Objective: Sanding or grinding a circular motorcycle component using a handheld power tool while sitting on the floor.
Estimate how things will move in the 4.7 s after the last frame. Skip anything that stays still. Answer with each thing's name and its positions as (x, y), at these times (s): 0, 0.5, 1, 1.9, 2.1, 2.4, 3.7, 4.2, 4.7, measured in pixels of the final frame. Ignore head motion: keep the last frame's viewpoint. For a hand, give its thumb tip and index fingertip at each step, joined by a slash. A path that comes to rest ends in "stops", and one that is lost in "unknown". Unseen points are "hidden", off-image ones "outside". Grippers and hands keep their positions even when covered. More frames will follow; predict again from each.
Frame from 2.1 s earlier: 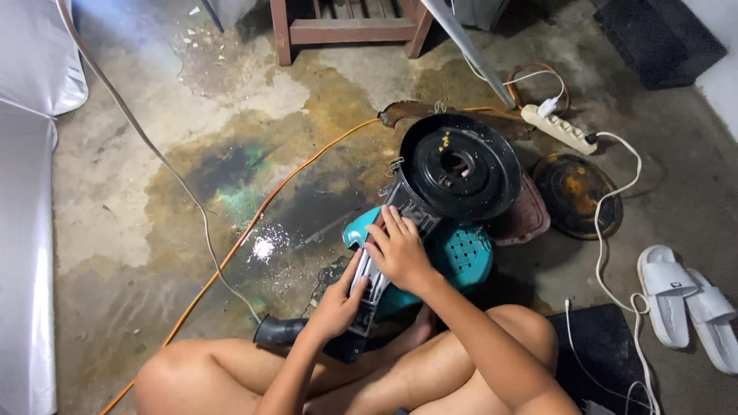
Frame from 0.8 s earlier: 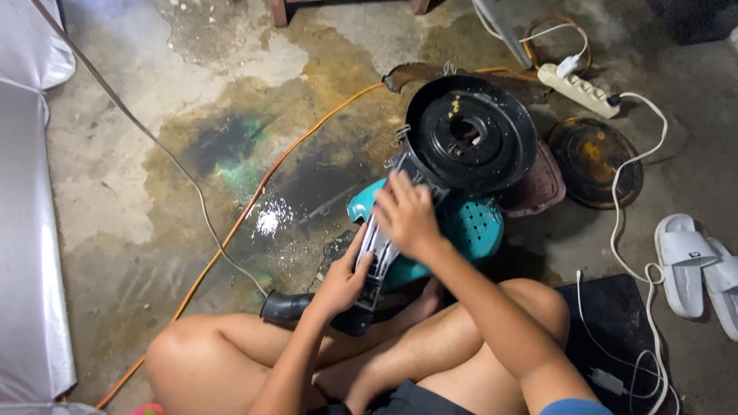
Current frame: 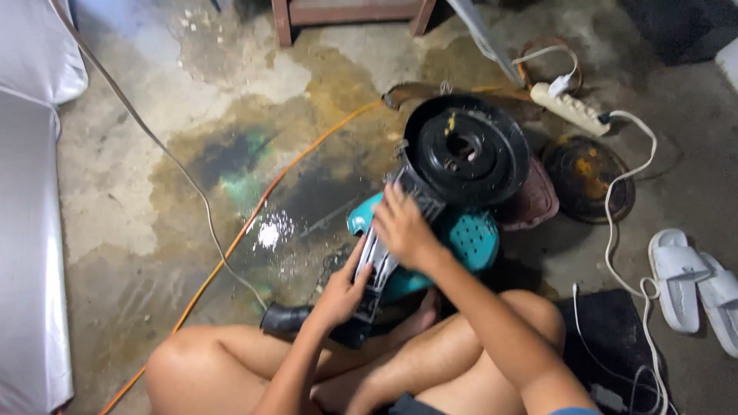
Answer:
small reddish piece of sandpaper: hidden (397, 178) hidden hidden hidden hidden (395, 181) (381, 206) (425, 196)
left hand: (368, 266)/(365, 235) (367, 265)/(364, 234) (367, 266)/(366, 235) (368, 267)/(366, 236) (369, 267)/(366, 236) (369, 266)/(365, 236) (368, 267)/(365, 234) (367, 270)/(365, 236) (380, 266)/(380, 233)
right hand: (370, 223)/(375, 212) (381, 204)/(382, 189) (380, 217)/(378, 205) (381, 210)/(378, 195) (376, 223)/(371, 207) (373, 228)/(369, 212) (379, 205)/(383, 194) (366, 233)/(369, 222) (446, 194)/(428, 189)

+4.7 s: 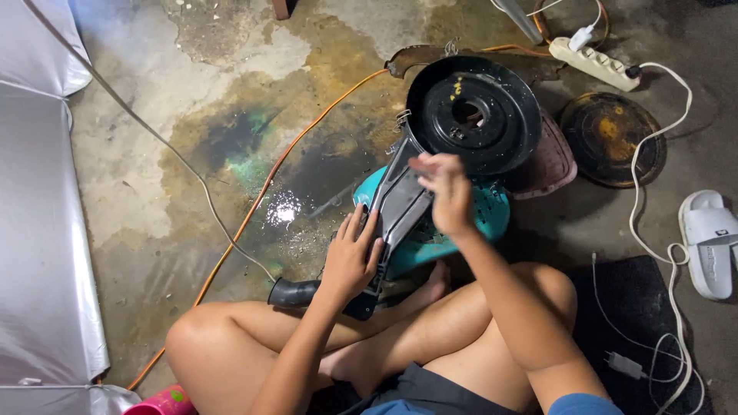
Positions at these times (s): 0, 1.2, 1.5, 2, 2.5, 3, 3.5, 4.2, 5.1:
black air cleaner housing with long snout: (445, 150) (456, 154) (457, 154) (456, 154) (455, 149) (460, 148) (459, 148) (452, 145) (447, 150)
small reddish piece of sandpaper: (422, 166) hidden hidden (466, 138) (414, 153) (405, 173) (415, 145) (404, 151) (403, 144)
left hand: (379, 240)/(378, 207) (434, 212)/(415, 174) (414, 243)/(399, 201) (390, 258)/(378, 216) (390, 260)/(380, 216) (408, 279)/(384, 218) (403, 276)/(382, 215) (395, 272)/(376, 211) (395, 270)/(368, 211)
right hand: (444, 163)/(426, 158) (516, 151)/(518, 150) (532, 163)/(541, 156) (473, 168)/(460, 144) (386, 198)/(409, 160) (371, 227)/(395, 183) (384, 186)/(407, 152) (373, 194)/(396, 156) (375, 185)/(398, 150)

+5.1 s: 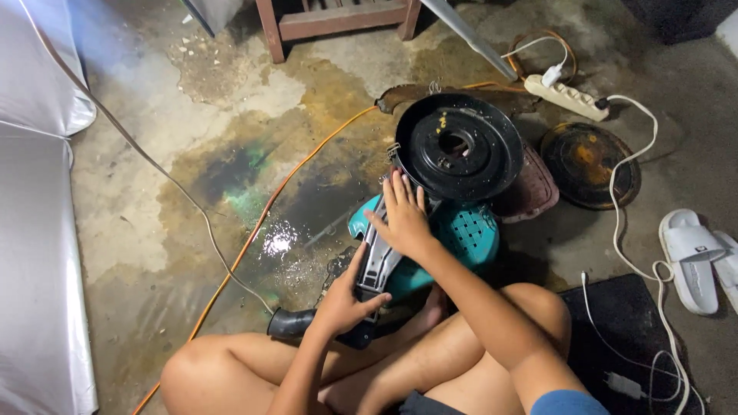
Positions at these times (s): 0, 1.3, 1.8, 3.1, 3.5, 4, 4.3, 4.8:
small reddish piece of sandpaper: (392, 175) (371, 199) (385, 178) (381, 184) (375, 191) (367, 201) (374, 197) (385, 191)
right hand: (368, 216)/(388, 181) (355, 248)/(366, 207) (364, 214)/(380, 183) (360, 225)/(374, 192) (365, 213)/(380, 184) (347, 248)/(363, 212) (354, 232)/(371, 206) (368, 205)/(387, 184)

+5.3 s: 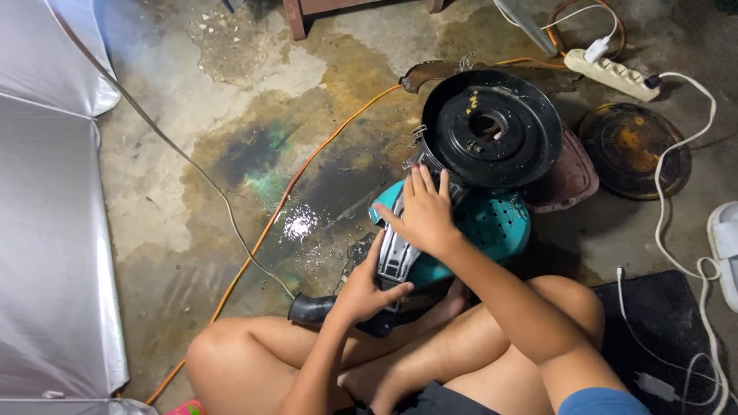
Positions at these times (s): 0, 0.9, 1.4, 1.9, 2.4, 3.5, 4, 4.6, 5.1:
small reddish piece of sandpaper: (415, 168) (371, 205) (395, 182) (382, 233) (397, 202) (388, 203) (391, 211) (395, 213) (399, 216)
left hand: (411, 288)/(380, 231) (398, 287)/(370, 232) (397, 299)/(367, 266) (402, 302)/(370, 273) (402, 308)/(368, 261) (400, 305)/(369, 269) (401, 306)/(372, 273) (395, 290)/(372, 277) (396, 290)/(374, 275)
right hand: (378, 207)/(409, 178) (376, 257)/(370, 219) (415, 200)/(394, 193) (409, 246)/(385, 245) (422, 223)/(393, 212) (373, 229)/(385, 217) (378, 225)/(390, 225) (385, 222)/(389, 221) (388, 224)/(399, 231)

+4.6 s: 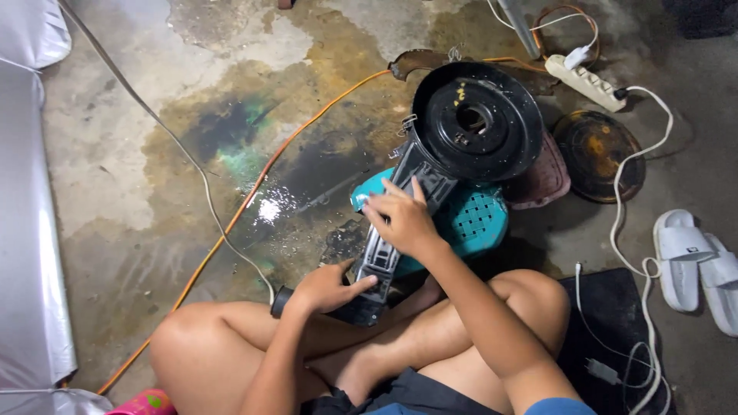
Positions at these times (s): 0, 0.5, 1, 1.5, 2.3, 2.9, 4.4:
small reddish piece of sandpaper: (376, 202) (380, 205) (372, 189) (376, 183) (360, 211) (382, 153) (361, 204)
right hand: (365, 210)/(369, 210) (369, 213)/(379, 220) (359, 217)/(367, 205) (375, 209)/(372, 197) (372, 242)/(357, 230) (390, 189)/(379, 166) (366, 232)/(356, 218)

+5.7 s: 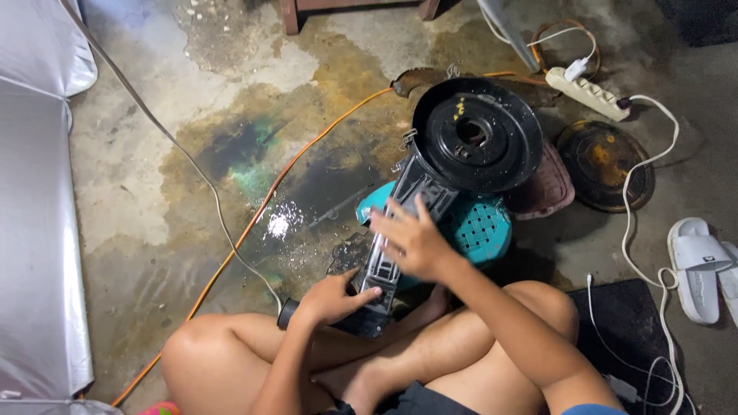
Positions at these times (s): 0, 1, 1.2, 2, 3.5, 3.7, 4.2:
small reddish piece of sandpaper: (375, 214) (382, 215) (364, 251) (364, 242) (364, 242) (406, 198) (384, 220)
right hand: (379, 246)/(369, 225) (390, 252)/(379, 227) (370, 296)/(357, 265) (374, 284)/(361, 252) (360, 315)/(362, 259) (381, 253)/(397, 207) (366, 282)/(376, 233)

